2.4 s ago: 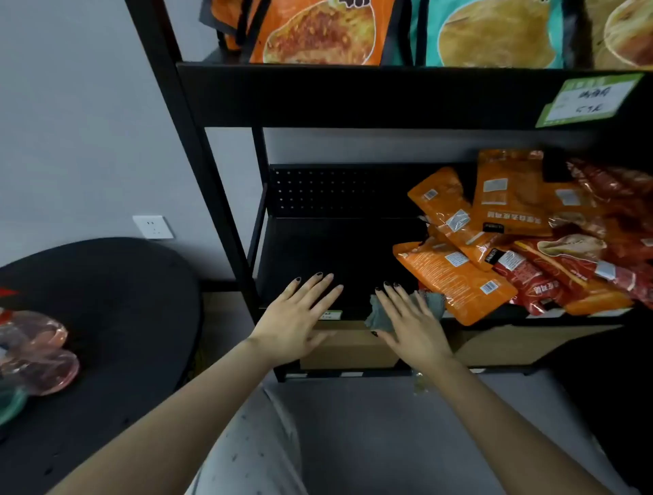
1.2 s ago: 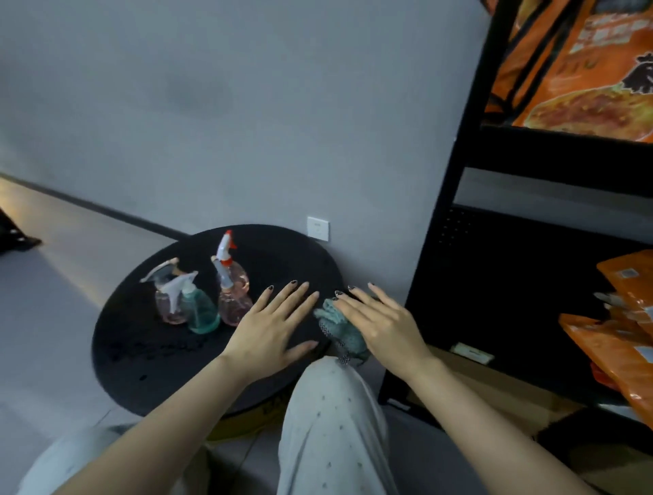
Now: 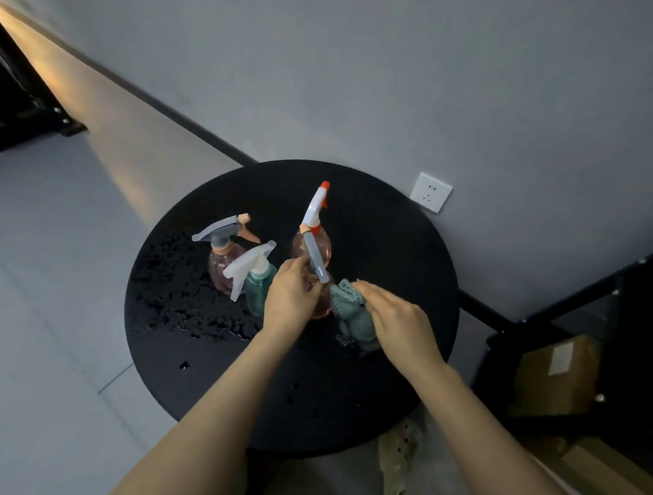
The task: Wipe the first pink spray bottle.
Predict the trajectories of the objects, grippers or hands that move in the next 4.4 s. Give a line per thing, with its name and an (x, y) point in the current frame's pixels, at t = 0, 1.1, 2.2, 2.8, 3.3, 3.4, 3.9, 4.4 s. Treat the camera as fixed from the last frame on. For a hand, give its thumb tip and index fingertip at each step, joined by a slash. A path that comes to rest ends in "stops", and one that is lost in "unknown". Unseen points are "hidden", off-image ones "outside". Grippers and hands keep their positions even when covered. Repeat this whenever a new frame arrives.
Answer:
pink spray bottle with gray and peach trigger: (319, 292) (310, 317) (309, 325) (302, 312) (303, 315) (299, 314) (312, 334) (302, 318)
green cleaning cloth: (354, 314) (342, 269) (293, 303) (297, 340) (294, 329) (300, 348) (298, 308) (301, 356)
left hand: (322, 277)/(312, 257) (289, 243)/(297, 265) (294, 247)/(305, 272) (290, 244)/(300, 264) (297, 250)/(306, 269) (293, 248)/(302, 265) (308, 259)/(314, 279) (301, 252)/(313, 271)
right hand: (365, 313)/(353, 285) (356, 252)/(352, 239) (307, 313)/(286, 284) (306, 361)/(285, 345) (304, 347)/(286, 324) (298, 376)/(278, 363) (313, 323)/(299, 290) (299, 384)/(279, 370)

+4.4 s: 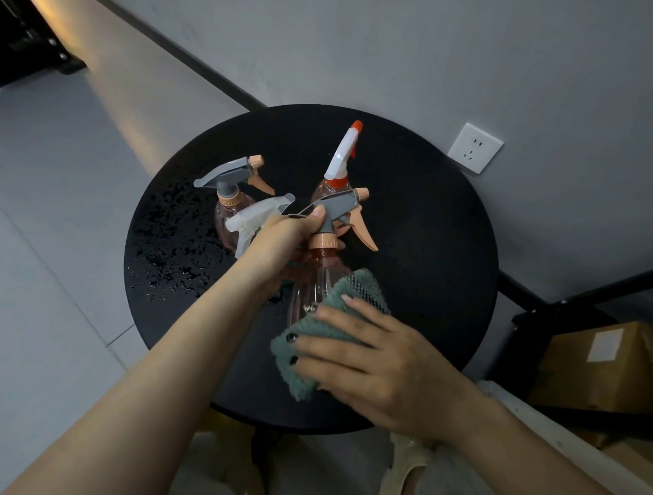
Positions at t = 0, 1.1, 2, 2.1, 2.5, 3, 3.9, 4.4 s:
pink spray bottle with gray and peach trigger: (322, 286) (331, 311) (330, 310) (327, 310) (318, 288) (323, 299) (317, 283) (326, 302)
green cleaning cloth: (324, 332) (322, 284) (327, 282) (322, 284) (320, 327) (316, 286) (312, 306) (316, 282)
left hand: (327, 205)/(340, 230) (339, 218)/(349, 243) (339, 216)/(350, 239) (336, 218)/(347, 241) (329, 207)/(341, 233) (335, 211)/(346, 239) (326, 202)/(337, 227) (336, 208)/(343, 238)
right hand: (321, 366)/(296, 346) (338, 299)/(320, 262) (338, 296)/(320, 257) (335, 302)/(315, 263) (312, 371)/(287, 355) (332, 310)/(310, 272) (320, 336)/(295, 314) (334, 300)/(314, 263)

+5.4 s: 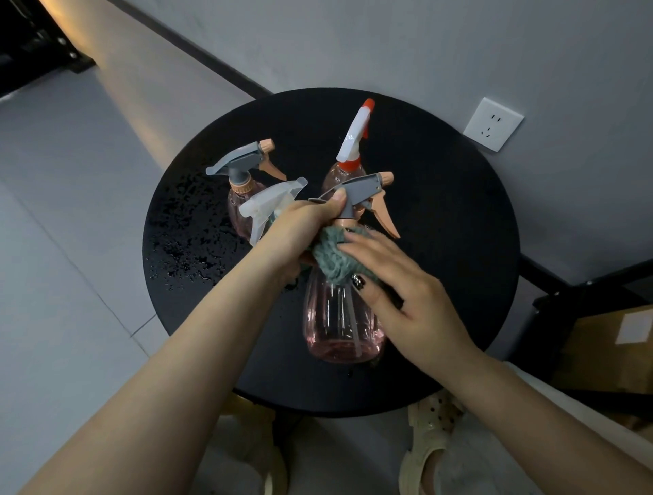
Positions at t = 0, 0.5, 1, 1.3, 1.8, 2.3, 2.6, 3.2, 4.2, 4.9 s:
pink spray bottle with gray and peach trigger: (344, 287) (328, 267) (333, 275) (326, 265) (334, 279) (335, 274) (337, 278) (339, 279) (341, 251) (339, 257)
green cleaning cloth: (340, 255) (334, 318) (341, 278) (342, 317) (342, 275) (333, 298) (339, 266) (342, 271) (350, 304) (349, 308)
left hand: (350, 193)/(358, 219) (332, 175)/(338, 196) (331, 185)/(351, 202) (319, 176)/(336, 193) (338, 190)/(358, 208) (341, 187)/(358, 211) (336, 186)/(357, 203) (338, 187)/(361, 201) (354, 193)/(346, 199) (342, 203)/(350, 217)
right hand: (355, 274)/(340, 233) (338, 347)/(311, 330) (365, 298)/(346, 260) (356, 340)/(332, 322) (361, 296)/(344, 257) (347, 309)/(323, 281) (361, 289)/(343, 243) (363, 287)/(345, 243) (357, 331)/(335, 292) (357, 345)/(327, 312)

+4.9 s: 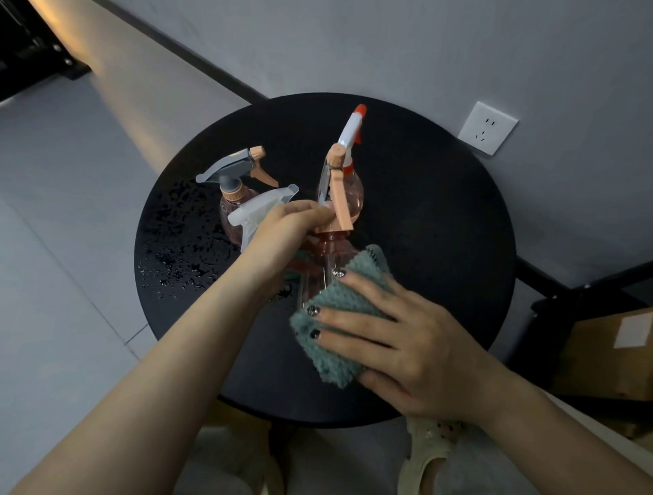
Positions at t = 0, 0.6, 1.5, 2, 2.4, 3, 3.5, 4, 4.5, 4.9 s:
pink spray bottle with gray and peach trigger: (331, 265) (334, 280) (331, 288) (329, 281) (329, 276) (341, 302) (331, 279) (331, 282) (343, 302) (329, 278)
green cleaning cloth: (340, 318) (342, 291) (340, 276) (338, 298) (333, 310) (343, 280) (331, 319) (328, 303) (342, 275) (328, 318)
left hand: (333, 210)/(341, 225) (334, 222)/(348, 230) (338, 217)/(348, 227) (349, 208)/(355, 224) (339, 218)/(352, 227) (345, 228)/(360, 236) (341, 226)/(353, 231) (337, 219)/(354, 231) (346, 227)/(362, 233) (338, 222)/(347, 233)
right hand: (348, 357)/(317, 322) (345, 322)/(325, 273) (359, 300)/(344, 248) (357, 315)/(339, 271) (339, 345)/(313, 306) (360, 295)/(338, 249) (339, 346)/(308, 321) (343, 327)/(313, 295) (359, 287)/(338, 245) (326, 361)/(297, 340)

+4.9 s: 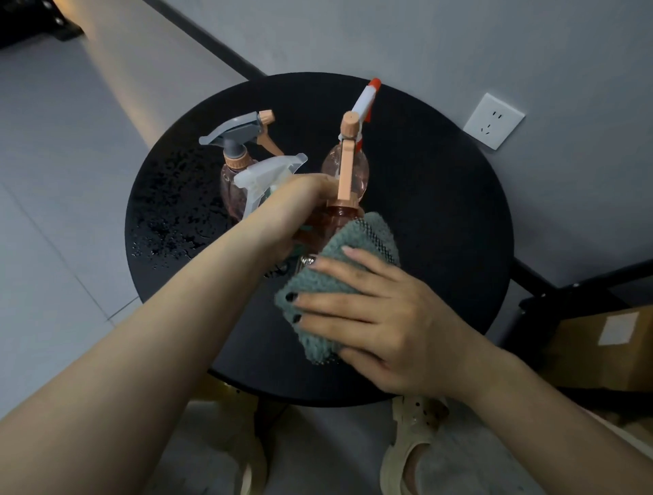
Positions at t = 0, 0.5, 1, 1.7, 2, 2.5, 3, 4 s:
pink spray bottle with gray and peach trigger: (335, 250) (342, 263) (331, 248) (322, 238) (339, 266) (324, 236) (332, 256) (325, 236)
green cleaning cloth: (334, 288) (348, 232) (332, 269) (331, 280) (351, 235) (330, 283) (340, 249) (331, 281)
left hand: (347, 192)/(358, 204) (345, 185)/(363, 195) (343, 179)/(351, 194) (331, 174)/(351, 196) (342, 188)/(360, 200) (330, 162)/(346, 179) (347, 172)/(363, 197) (334, 164)/(355, 191)
right hand: (330, 331)/(300, 308) (363, 254)/(350, 205) (348, 290)/(321, 253) (343, 307)/(314, 280) (365, 252)/(352, 206) (339, 305)/(312, 281) (357, 278)/(344, 226) (337, 310)/(310, 283)

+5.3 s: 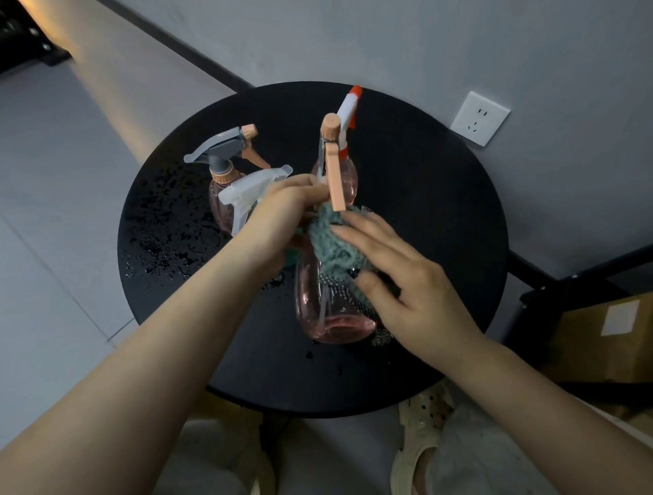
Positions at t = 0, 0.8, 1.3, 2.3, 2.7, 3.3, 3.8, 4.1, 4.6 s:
pink spray bottle with gray and peach trigger: (331, 263) (331, 267) (324, 233) (330, 228) (337, 259) (324, 256) (316, 251) (315, 238) (323, 249)
green cleaning cloth: (340, 247) (342, 239) (340, 283) (340, 275) (345, 238) (329, 261) (334, 255) (326, 279) (335, 256)
left hand: (331, 191)/(344, 200) (335, 187)/(344, 196) (306, 155)/(320, 159) (334, 169)/(337, 184) (350, 191)/(351, 202) (348, 180)/(340, 192) (345, 179)/(341, 191) (337, 170)/(337, 182) (334, 166)/(340, 179)
right hand: (355, 267)/(336, 214) (358, 259)/(340, 206) (349, 305)/(326, 277) (349, 292)/(321, 272) (363, 253)/(346, 205) (351, 281)/(327, 246) (357, 276)/(333, 237) (344, 298)/(318, 275) (354, 280)/(329, 237)

